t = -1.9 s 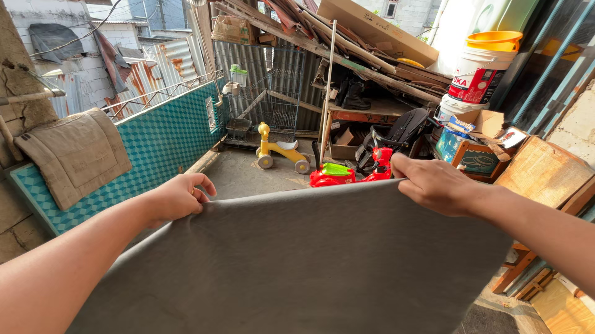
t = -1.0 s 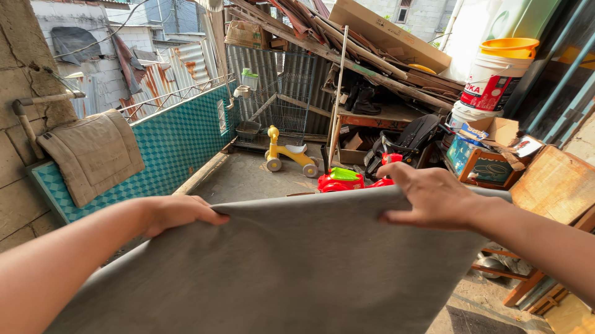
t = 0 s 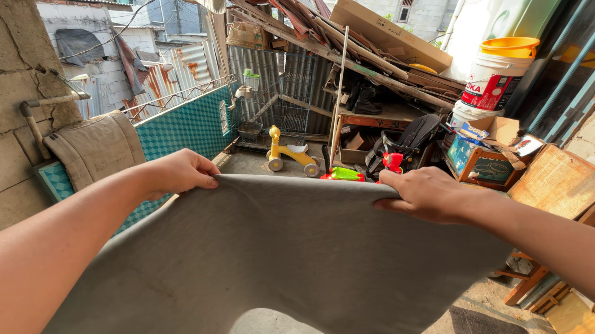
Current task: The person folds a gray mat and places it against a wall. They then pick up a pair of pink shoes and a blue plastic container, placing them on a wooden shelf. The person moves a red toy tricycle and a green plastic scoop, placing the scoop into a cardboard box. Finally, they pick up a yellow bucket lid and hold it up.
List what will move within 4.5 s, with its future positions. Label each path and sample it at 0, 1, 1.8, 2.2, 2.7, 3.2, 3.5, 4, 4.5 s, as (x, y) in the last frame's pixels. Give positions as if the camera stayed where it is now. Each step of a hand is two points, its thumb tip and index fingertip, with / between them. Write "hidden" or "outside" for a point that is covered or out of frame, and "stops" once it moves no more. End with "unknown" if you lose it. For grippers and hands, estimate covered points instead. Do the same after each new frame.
gray mat: (288, 243) (292, 267) (286, 229) (277, 251) (302, 259) (304, 258) (314, 261) (327, 263) (323, 260)
left hand: (215, 184)/(220, 183) (244, 226)/(240, 231) (235, 175)/(240, 176) (246, 207)/(240, 211) (272, 217)/(264, 224) (288, 219)/(273, 221) (273, 233)/(271, 207) (271, 242)/(284, 225) (274, 243)/(275, 225)
right hand: (376, 205)/(389, 191) (388, 228)/(391, 201) (407, 183)/(393, 175) (388, 213)/(392, 196) (354, 216)/(362, 194) (349, 231)/(353, 204) (348, 230)/(350, 227) (341, 226)/(353, 213) (341, 222)/(357, 206)

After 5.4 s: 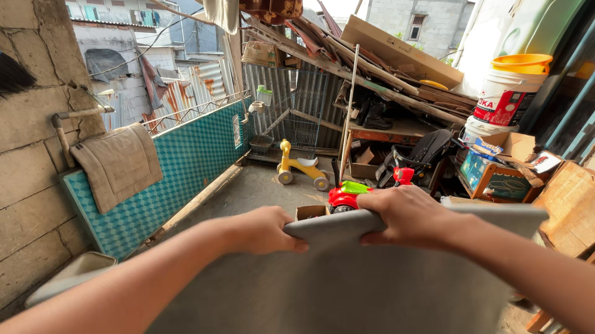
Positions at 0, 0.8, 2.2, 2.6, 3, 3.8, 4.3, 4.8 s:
gray mat: (330, 276) (321, 266) (321, 273) (309, 265) (315, 262) (311, 268) (317, 252) (320, 253)
left hand: (305, 251)/(291, 243) (294, 248)/(285, 227) (292, 247)/(283, 241) (290, 237)/(272, 223) (290, 255)/(284, 236) (287, 247)/(272, 231) (286, 234)/(275, 219) (311, 245)/(303, 227)
right hand: (367, 244)/(372, 214) (358, 226)/(372, 211) (359, 239)/(362, 209) (353, 240)/(355, 224) (349, 249)/(352, 238) (345, 247)/(347, 226) (344, 240)/(347, 221) (341, 243)/(345, 227)

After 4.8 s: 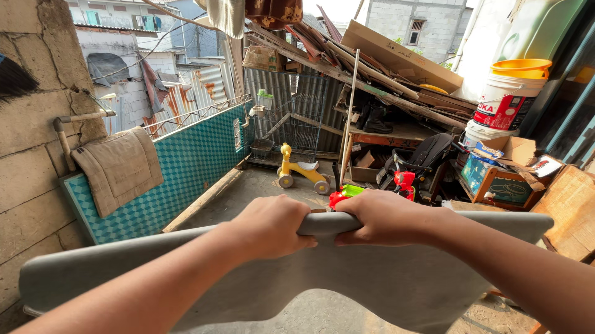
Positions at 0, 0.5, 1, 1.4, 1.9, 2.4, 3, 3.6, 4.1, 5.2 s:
gray mat: (321, 255) (327, 244) (320, 250) (315, 258) (321, 240) (327, 236) (321, 240) (313, 232) (312, 232) (292, 211)
left hand: (312, 247)/(304, 229) (307, 242)/(293, 230) (288, 243)/(282, 226) (287, 252)/(276, 231) (292, 234)/(278, 219) (302, 230)/(287, 213) (290, 244)/(282, 229) (294, 245)/(289, 237) (295, 245)/(286, 235) (276, 219)/(270, 209)
right hand: (341, 246)/(346, 230) (355, 243)/(355, 227) (353, 240)/(354, 215) (352, 255)/(353, 241) (358, 241)/(351, 226) (368, 235)/(362, 224) (368, 233)/(374, 209) (363, 227)/(372, 210) (350, 225)/(353, 209) (433, 151)/(389, 181)

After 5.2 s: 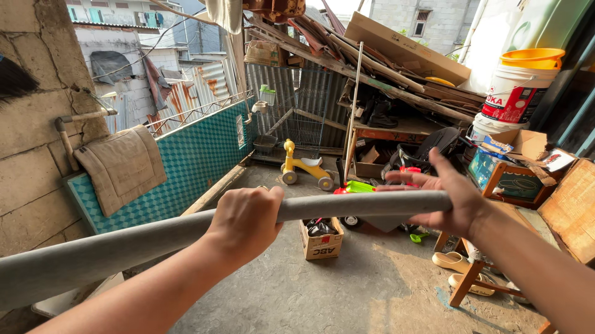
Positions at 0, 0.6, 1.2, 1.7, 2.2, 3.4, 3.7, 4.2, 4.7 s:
gray mat: (293, 209) (315, 212) (302, 204) (309, 216) (310, 224) (299, 205) (321, 226) (312, 226) (294, 221)
left hand: (277, 217)/(271, 207) (296, 241)/(298, 219) (274, 195)/(279, 191) (270, 223)/(280, 215) (275, 240)/(287, 226) (272, 193)/(277, 188) (289, 245)/(302, 231) (297, 244)/(298, 228) (269, 234)/(276, 224)
right hand: (434, 149)/(389, 179) (342, 216)/(344, 203) (349, 242)/(347, 229) (352, 243)/(346, 229) (357, 243)/(342, 230) (377, 248)/(360, 233) (367, 240)/(361, 225) (366, 245)/(364, 232) (416, 138)/(397, 174)

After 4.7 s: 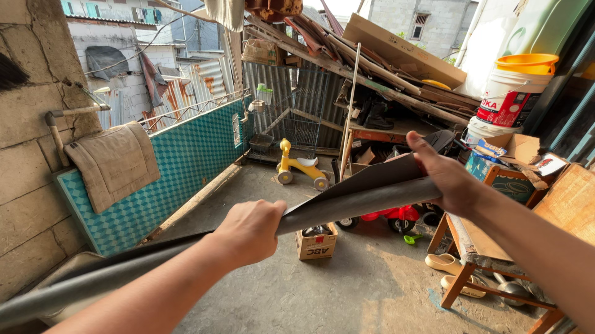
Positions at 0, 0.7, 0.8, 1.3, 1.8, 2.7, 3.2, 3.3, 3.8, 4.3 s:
gray mat: (293, 219) (245, 213) (310, 218) (313, 212) (324, 209) (553, 273) outside hidden hidden hidden
left hand: (267, 231)/(275, 222) (301, 221)/(310, 212) (291, 214)/(304, 206) (234, 215)/(235, 211) (299, 208)/(296, 202) (374, 228)/(374, 187) outside outside unknown
right hand: (416, 137)/(396, 173) (342, 252)/(324, 233) (346, 241)/(334, 227) (419, 231)/(405, 210) (353, 237)/(348, 216) outside/(572, 268) outside outside unknown

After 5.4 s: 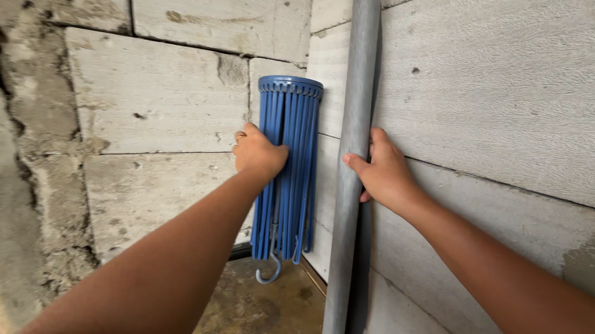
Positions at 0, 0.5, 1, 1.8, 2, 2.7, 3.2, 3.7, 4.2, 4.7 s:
gray mat: (353, 162) (352, 161) (326, 125) (288, 74) (297, 72) stops
blue folding clothes hanger: (286, 172) (286, 174) (245, 179) (258, 177) (267, 174) (269, 169) stops
left hand: (284, 150)/(253, 133) (279, 153)/(259, 141) (227, 160)/(202, 137) (246, 157)/(230, 145) (254, 153)/(240, 140) (253, 158)/(233, 118) (247, 151)/(235, 113) (247, 152)/(239, 117) (249, 163)/(230, 130) (241, 179)/(229, 147)
right hand: (345, 155)/(360, 142) (344, 160)/(361, 140) (324, 127)/(336, 115) (292, 141)/(290, 145) (300, 144)/(295, 155) (305, 182)/(311, 165) (278, 202)/(289, 173) (278, 196)/(280, 176) (310, 182)/(299, 181) (306, 177)/(293, 170)

